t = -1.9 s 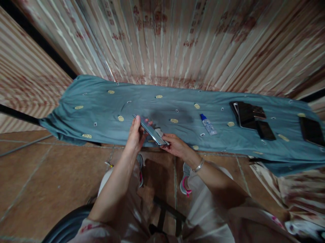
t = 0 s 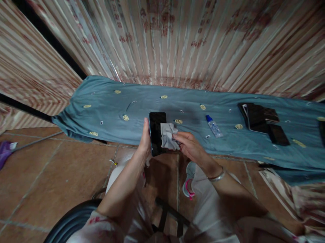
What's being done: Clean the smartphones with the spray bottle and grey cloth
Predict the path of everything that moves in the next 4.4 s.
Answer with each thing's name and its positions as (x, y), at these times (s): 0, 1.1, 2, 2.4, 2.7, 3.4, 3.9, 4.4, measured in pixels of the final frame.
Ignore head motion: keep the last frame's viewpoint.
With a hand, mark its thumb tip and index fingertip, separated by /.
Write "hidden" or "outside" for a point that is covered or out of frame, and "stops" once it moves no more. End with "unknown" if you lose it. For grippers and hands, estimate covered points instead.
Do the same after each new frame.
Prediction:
black smartphone with cracked screen: (158, 133) (168, 143) (164, 137) (161, 134) (157, 131) (153, 130) (151, 129) hidden
grey cloth: hidden (172, 122) (172, 119) (170, 123) (167, 127) (166, 139) (161, 147) (160, 147)
left hand: (146, 118)/(167, 121) (163, 125)/(178, 130) (153, 121)/(170, 122) (150, 120)/(167, 120) (145, 117)/(164, 119) (138, 115)/(155, 116) (141, 112)/(152, 117) unknown

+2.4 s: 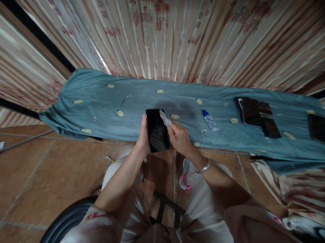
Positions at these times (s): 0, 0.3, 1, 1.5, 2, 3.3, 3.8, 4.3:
black smartphone with cracked screen: (157, 130) (153, 127) (148, 125) (146, 124) hidden hidden (157, 128) (158, 133)
grey cloth: (166, 118) (163, 122) (162, 134) (157, 143) (156, 143) (158, 127) (149, 138) (153, 133)
left hand: (145, 115)/(163, 115) (140, 113)/(160, 114) (133, 111)/(151, 111) (135, 107)/(148, 113) unknown
right hand: (168, 127)/(160, 120) (165, 131)/(156, 125) (164, 140)/(161, 145) (156, 142)/(159, 146) (154, 143)/(154, 144) (166, 135)/(157, 130) (159, 143)/(151, 143) (160, 137)/(152, 136)

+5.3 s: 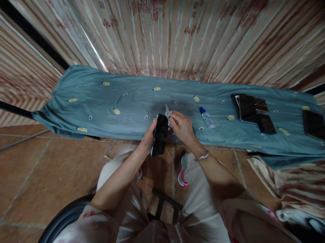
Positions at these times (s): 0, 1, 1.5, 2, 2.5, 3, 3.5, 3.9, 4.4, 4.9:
black smartphone with cracked screen: (159, 135) (158, 132) (158, 131) (161, 137) (158, 132) (156, 131) (153, 126) (151, 124) (151, 119) (152, 118)
grey cloth: (169, 114) (153, 117) (148, 127) (157, 117) (158, 118) (153, 124) (144, 135) (143, 135) (148, 129) (149, 129)
right hand: (170, 118)/(165, 119) (159, 127)/(152, 123) (156, 136)/(148, 132) (164, 124)/(157, 122) (165, 124)/(158, 123) (160, 130)/(152, 128) (151, 141)/(145, 137) (149, 148)/(143, 136) (154, 143)/(148, 134) (158, 140)/(151, 133)

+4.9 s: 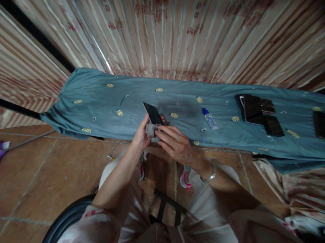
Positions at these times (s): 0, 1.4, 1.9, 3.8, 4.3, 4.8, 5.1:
black smartphone with cracked screen: (154, 119) (166, 135) (168, 137) hidden (160, 135) stops
grey cloth: (151, 131) (159, 120) (168, 112) (151, 124) (154, 121) stops
left hand: (147, 114)/(161, 117) (168, 125)/(170, 126) (168, 126)/(173, 130) unknown
right hand: (160, 141)/(153, 135) (171, 129)/(160, 118) (177, 120)/(169, 109) (165, 132)/(153, 121) (166, 129)/(154, 118) stops

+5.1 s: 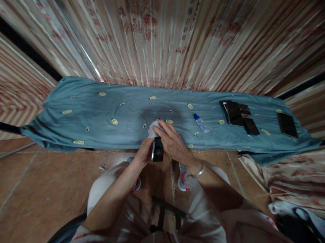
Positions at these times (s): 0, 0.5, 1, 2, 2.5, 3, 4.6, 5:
black smartphone with cracked screen: (158, 143) (161, 147) (158, 139) (151, 131) (149, 130) (148, 127) (148, 128) (144, 128)
grey cloth: (153, 129) (160, 122) (163, 121) (154, 129) (152, 134) (148, 138) (144, 143) (150, 140)
left hand: (158, 135)/(159, 138) (163, 137)/(163, 141) (154, 130)/(162, 134) (144, 124)/(152, 126) (145, 124)/(153, 126) (143, 123)/(147, 132) (140, 125)/(150, 127) (135, 122)/(148, 124)
right hand: (163, 135)/(151, 127) (167, 126)/(159, 119) (168, 125)/(162, 120) (162, 136)/(154, 132) (161, 140)/(151, 136) (158, 145)/(146, 141) (153, 149)/(144, 142) (158, 147)/(150, 141)

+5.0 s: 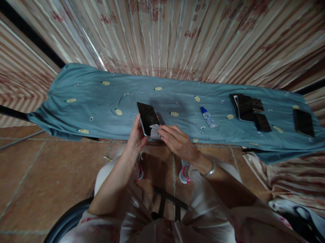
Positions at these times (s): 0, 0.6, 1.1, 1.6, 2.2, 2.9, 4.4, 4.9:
black smartphone with cracked screen: (149, 119) (150, 117) (155, 121) (162, 125) (166, 130) (170, 134) (160, 127) (153, 122)
grey cloth: (155, 131) (151, 133) (158, 129) (160, 122) (163, 116) (175, 117) (169, 129) (168, 131)
left hand: (140, 112)/(153, 115) (148, 114)/(148, 121) (156, 120)/(153, 116) (166, 132)/(158, 116) (173, 140)/(163, 118) (174, 145)/(174, 126) (163, 131)/(165, 124) (157, 126)/(157, 118)
right hand: (162, 139)/(154, 132) (158, 140)/(150, 133) (160, 133)/(156, 128) (162, 128)/(161, 124) (164, 123)/(163, 118) (171, 111)/(169, 116) (162, 123)/(162, 127) (161, 125)/(161, 129)

